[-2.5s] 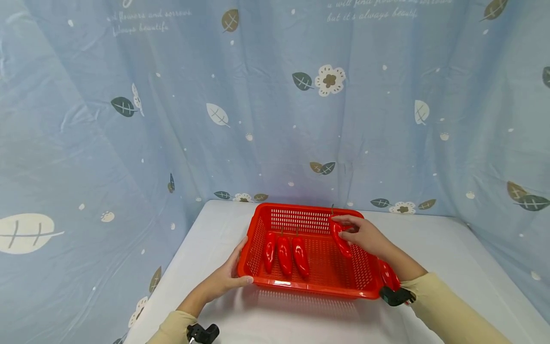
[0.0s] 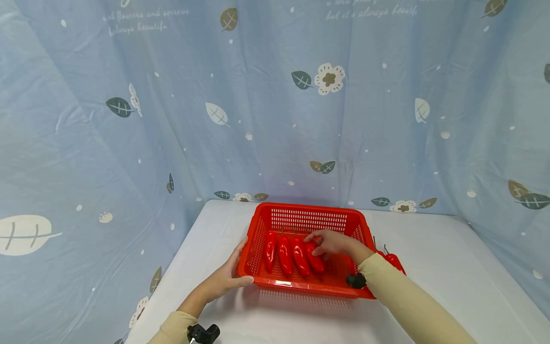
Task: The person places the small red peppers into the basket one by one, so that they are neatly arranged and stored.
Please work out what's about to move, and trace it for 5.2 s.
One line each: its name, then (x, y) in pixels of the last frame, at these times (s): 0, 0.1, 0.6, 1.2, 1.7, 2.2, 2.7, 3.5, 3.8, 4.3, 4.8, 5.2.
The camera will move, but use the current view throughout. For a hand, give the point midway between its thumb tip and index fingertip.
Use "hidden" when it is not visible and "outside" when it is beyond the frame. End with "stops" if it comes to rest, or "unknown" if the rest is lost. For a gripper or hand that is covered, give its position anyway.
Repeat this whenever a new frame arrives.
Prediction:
right hand: (308, 252) (308, 252) (310, 252) (314, 244) (318, 240) (322, 237) (327, 236) (344, 233) (353, 233) (363, 233) (373, 236) (382, 243)

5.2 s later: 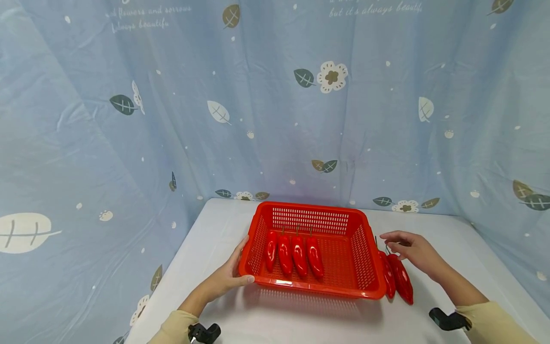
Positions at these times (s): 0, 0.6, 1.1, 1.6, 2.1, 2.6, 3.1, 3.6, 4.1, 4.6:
small red pepper: (402, 279) (402, 279) (404, 280) (415, 276) (416, 276) (414, 277) (410, 270) (409, 267) (407, 263) (402, 261)
right hand: (384, 243) (396, 258) (394, 270) (410, 269) (412, 270) (410, 270) (408, 263) (407, 261) (406, 257) (400, 254)

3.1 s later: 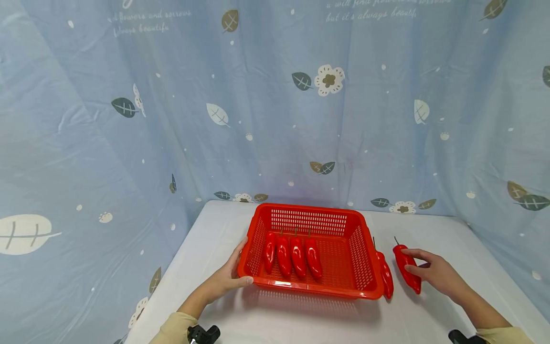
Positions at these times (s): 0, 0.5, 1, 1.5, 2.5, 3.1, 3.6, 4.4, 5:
small red pepper: (407, 269) (406, 267) (404, 263) (399, 261) (388, 253) (373, 249) (362, 246) (352, 236) (345, 233)
right hand: (405, 263) (404, 261) (403, 257) (398, 255) (385, 248) (369, 243) (358, 242) (349, 232) (340, 226)

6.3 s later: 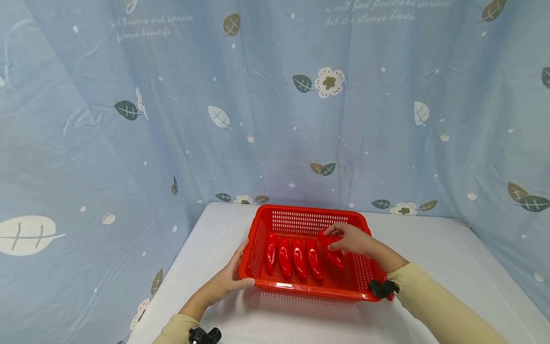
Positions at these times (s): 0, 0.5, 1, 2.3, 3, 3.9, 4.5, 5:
small red pepper: (332, 249) (332, 254) (327, 264) stops
small red pepper: (390, 295) (390, 295) (390, 295) (390, 295) (390, 295) (390, 295) (390, 295) (391, 279)
right hand: (325, 245) (326, 250) (325, 254) (328, 247) (338, 243) (365, 240) (383, 251) (379, 266)

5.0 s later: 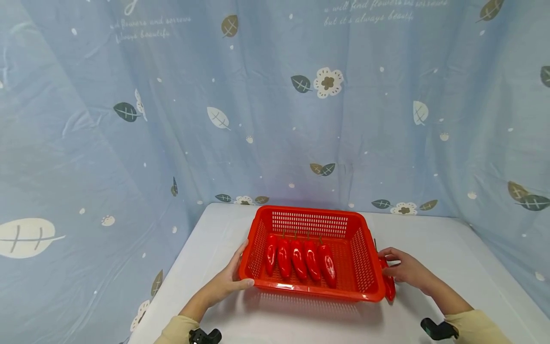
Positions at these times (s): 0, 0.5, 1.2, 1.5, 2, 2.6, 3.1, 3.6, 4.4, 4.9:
small red pepper: (388, 279) (395, 274) (406, 274) (406, 274) (403, 267) (402, 262) (396, 254) (386, 248) (363, 240) (352, 238)
right hand: (379, 266) (392, 267) (404, 267) (404, 266) (402, 261) (401, 255) (396, 248) (386, 243) (360, 235) (349, 230)

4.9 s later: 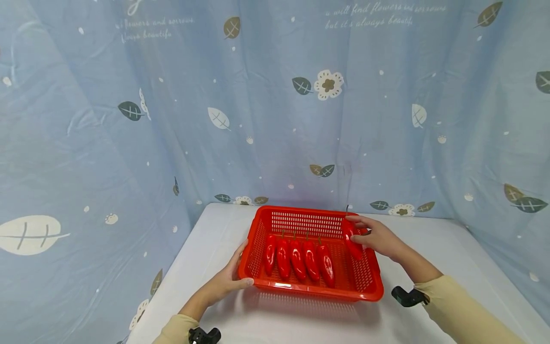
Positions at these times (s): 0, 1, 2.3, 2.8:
small red pepper: (352, 238) (338, 252) (334, 261) (333, 261)
right hand: (347, 231) (331, 245) (329, 255) (330, 255)

